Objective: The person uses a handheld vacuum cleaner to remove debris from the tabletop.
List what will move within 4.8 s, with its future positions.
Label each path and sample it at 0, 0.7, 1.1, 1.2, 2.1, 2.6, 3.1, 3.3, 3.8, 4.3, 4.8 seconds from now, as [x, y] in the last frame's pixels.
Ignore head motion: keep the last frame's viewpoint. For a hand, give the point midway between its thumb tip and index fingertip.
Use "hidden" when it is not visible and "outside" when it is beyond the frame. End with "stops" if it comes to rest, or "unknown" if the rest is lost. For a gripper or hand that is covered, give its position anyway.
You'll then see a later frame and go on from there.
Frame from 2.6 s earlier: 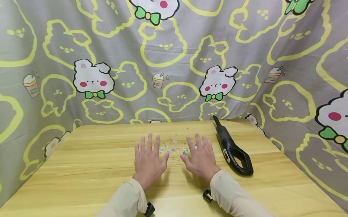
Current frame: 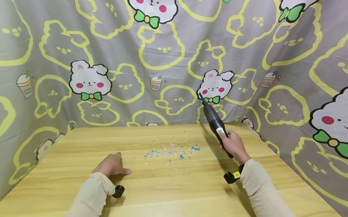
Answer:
black handheld vacuum cleaner: [216, 125] [218, 127] [216, 134] [215, 134] [212, 140] [211, 140] [211, 141] [211, 141] [210, 141] [208, 142] [205, 143]
right hand: [221, 135] [224, 138] [224, 137] [223, 138] [220, 141] [219, 141] [218, 142] [218, 142] [217, 142] [215, 142] [213, 143]

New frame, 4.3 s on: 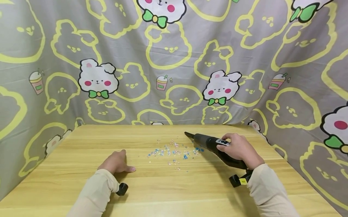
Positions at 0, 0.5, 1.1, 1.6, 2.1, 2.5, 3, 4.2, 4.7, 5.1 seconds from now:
black handheld vacuum cleaner: [213, 143] [210, 144] [208, 145] [207, 146] stops
right hand: [220, 144] [218, 145] [216, 146] [215, 146] stops

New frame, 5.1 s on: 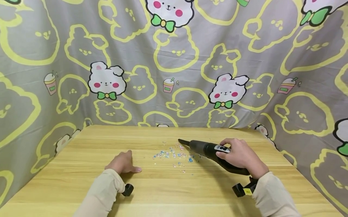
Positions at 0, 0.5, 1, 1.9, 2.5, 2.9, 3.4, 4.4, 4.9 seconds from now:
black handheld vacuum cleaner: [210, 149] [210, 150] [210, 150] [210, 151] [209, 152] [209, 152] [210, 146] [204, 145] [201, 146]
right hand: [218, 151] [218, 151] [218, 152] [218, 152] [217, 153] [217, 153] [219, 147] [211, 143] [207, 144]

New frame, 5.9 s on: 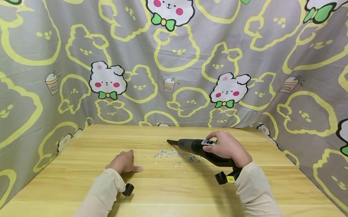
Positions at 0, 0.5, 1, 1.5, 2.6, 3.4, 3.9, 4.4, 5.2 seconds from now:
black handheld vacuum cleaner: [198, 146] [198, 147] [197, 147] [196, 147] [197, 148] [196, 148] [194, 149] [192, 151] [191, 152]
right hand: [205, 145] [204, 145] [203, 145] [202, 146] [204, 146] [203, 147] [202, 148] [199, 149] [198, 149]

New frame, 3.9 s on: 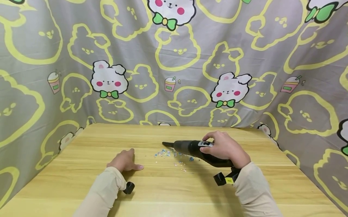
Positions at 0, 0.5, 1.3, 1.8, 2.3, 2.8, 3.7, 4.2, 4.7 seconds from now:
black handheld vacuum cleaner: [195, 148] [192, 150] [191, 150] [190, 150] [189, 150] [184, 154] [181, 155] stops
right hand: [202, 146] [199, 148] [198, 148] [197, 148] [197, 149] [192, 153] [189, 155] stops

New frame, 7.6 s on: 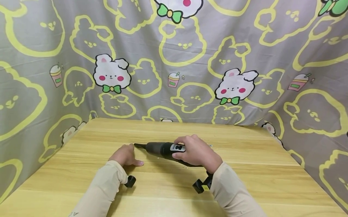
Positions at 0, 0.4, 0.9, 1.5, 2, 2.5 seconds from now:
black handheld vacuum cleaner: [168, 151] [171, 150] [183, 146] [197, 148] [199, 153] [200, 159]
right hand: [172, 151] [176, 151] [190, 146] [204, 146] [207, 151] [208, 156]

